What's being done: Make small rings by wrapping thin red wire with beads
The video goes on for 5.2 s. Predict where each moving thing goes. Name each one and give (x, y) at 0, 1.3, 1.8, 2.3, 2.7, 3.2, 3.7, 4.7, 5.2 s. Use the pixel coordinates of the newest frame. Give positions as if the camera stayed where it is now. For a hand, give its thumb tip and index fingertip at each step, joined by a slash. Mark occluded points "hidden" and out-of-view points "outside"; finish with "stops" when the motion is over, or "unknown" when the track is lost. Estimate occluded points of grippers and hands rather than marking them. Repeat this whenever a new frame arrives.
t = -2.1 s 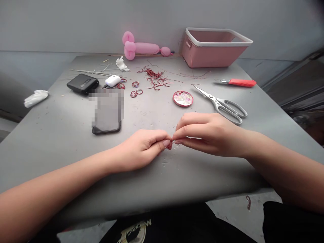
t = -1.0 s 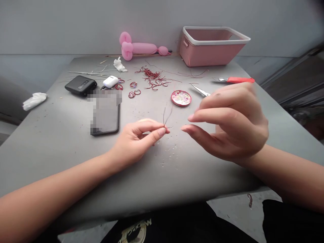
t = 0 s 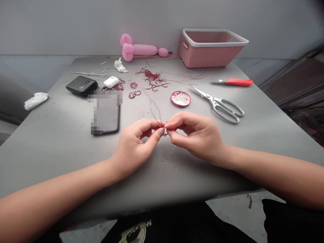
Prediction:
thin red wire ring with bead and long tails: (164, 128) (170, 144) (169, 144) (160, 129) (164, 127) (162, 127) (165, 136) (165, 138) (164, 139)
left hand: (165, 132)/(165, 129) (170, 145)/(167, 154) (174, 142)/(171, 150) (161, 123)/(158, 122) (164, 125)/(166, 123) (166, 127)/(160, 128) (170, 135)/(166, 137) (167, 139)/(169, 142) (165, 136)/(164, 141)
right hand: (169, 133)/(169, 133) (170, 116)/(175, 115) (214, 67)/(202, 74) (159, 135)/(162, 126) (165, 128)/(166, 127) (163, 128)/(164, 128) (163, 135)/(159, 128) (164, 135)/(169, 131) (175, 123)/(183, 116)

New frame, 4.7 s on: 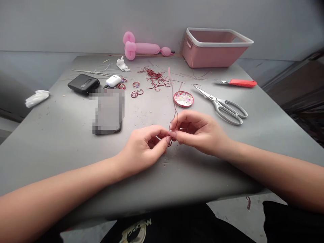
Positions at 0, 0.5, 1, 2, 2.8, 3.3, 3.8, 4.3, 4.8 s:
left hand: (171, 140)/(173, 143) (169, 137)/(167, 142) (169, 132)/(165, 140) (168, 128)/(167, 134) (169, 134)/(169, 139) (171, 131)/(167, 139) (172, 132)/(167, 136) (168, 129)/(168, 136) (166, 132)/(168, 137)
right hand: (169, 136)/(174, 131) (181, 124)/(189, 117) (171, 142)/(175, 133) (170, 140)/(178, 121) (171, 142)/(170, 137) (169, 140)/(172, 130) (171, 135)/(171, 121) (173, 135)/(182, 114) (171, 135)/(176, 123)

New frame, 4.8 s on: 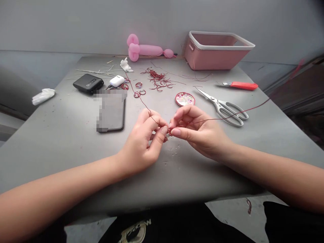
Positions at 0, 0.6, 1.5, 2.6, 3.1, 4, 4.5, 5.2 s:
left hand: (168, 130)/(169, 135) (165, 133)/(167, 138) (171, 133)/(169, 136) (175, 127)/(172, 133) (174, 131)/(169, 137) (173, 127)/(167, 130) (171, 132)/(168, 136) (169, 133)/(169, 132)
right hand: (172, 133)/(178, 122) (169, 139)/(168, 140) (175, 135)/(175, 139) (178, 131)/(171, 133) (179, 131)/(170, 138) (169, 134)/(170, 130) (171, 135)/(173, 130) (170, 136)/(173, 129)

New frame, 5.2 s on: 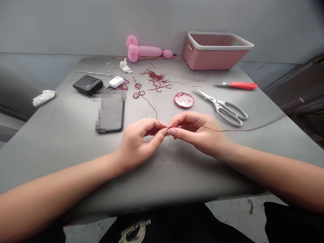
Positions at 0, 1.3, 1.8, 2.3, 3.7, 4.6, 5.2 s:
left hand: (167, 133)/(167, 132) (169, 133)/(165, 131) (169, 138)/(167, 132) (171, 137)/(165, 131) (172, 136)/(165, 128) (171, 135)/(168, 132) (172, 127)/(167, 130)
right hand: (167, 136)/(171, 130) (168, 137)/(167, 123) (169, 137)/(167, 126) (168, 139)/(170, 132) (173, 131)/(171, 130) (174, 134)/(174, 136) (174, 131)/(171, 131)

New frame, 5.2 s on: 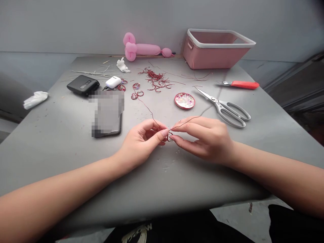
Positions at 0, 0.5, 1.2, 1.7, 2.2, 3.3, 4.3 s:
thin red wire ring with bead and long tails: (169, 134) (170, 138) (174, 142) (171, 139) (172, 137) (166, 131) (170, 135)
left hand: (174, 132)/(169, 134) (172, 136)/(167, 138) (171, 139)/(168, 140) (171, 135)/(167, 138) (173, 145)/(170, 137) (167, 134)/(162, 125) (172, 141)/(167, 134)
right hand: (176, 135)/(173, 136) (174, 142)/(178, 146) (172, 137)/(176, 147) (176, 138)/(172, 141) (174, 138)/(174, 138) (173, 133)/(171, 130) (179, 134)/(169, 133)

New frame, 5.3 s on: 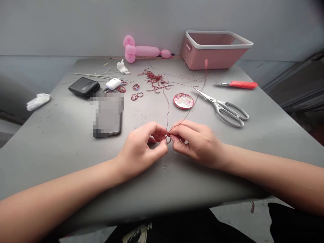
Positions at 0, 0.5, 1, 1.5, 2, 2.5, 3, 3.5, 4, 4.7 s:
thin red wire ring with bead and long tails: (169, 137) (167, 133) (166, 134) (165, 134) (163, 129) (169, 137) (169, 141) (171, 149) (168, 144) (169, 150)
left hand: (164, 141)/(166, 138) (166, 134)/(164, 134) (166, 135)/(160, 137) (166, 132)/(159, 135) (163, 127)/(158, 130) (172, 134)/(168, 142) (171, 136)/(168, 142) (169, 148)/(168, 156) (171, 139)/(170, 147) (164, 147)/(163, 156)
right hand: (172, 139)/(170, 141) (169, 131)/(170, 139) (167, 136)/(169, 143) (170, 139)/(170, 144) (173, 121)/(184, 144) (182, 132)/(171, 139) (177, 138)/(172, 144) (173, 142)/(182, 153) (183, 137)/(174, 144) (172, 145)/(173, 151)

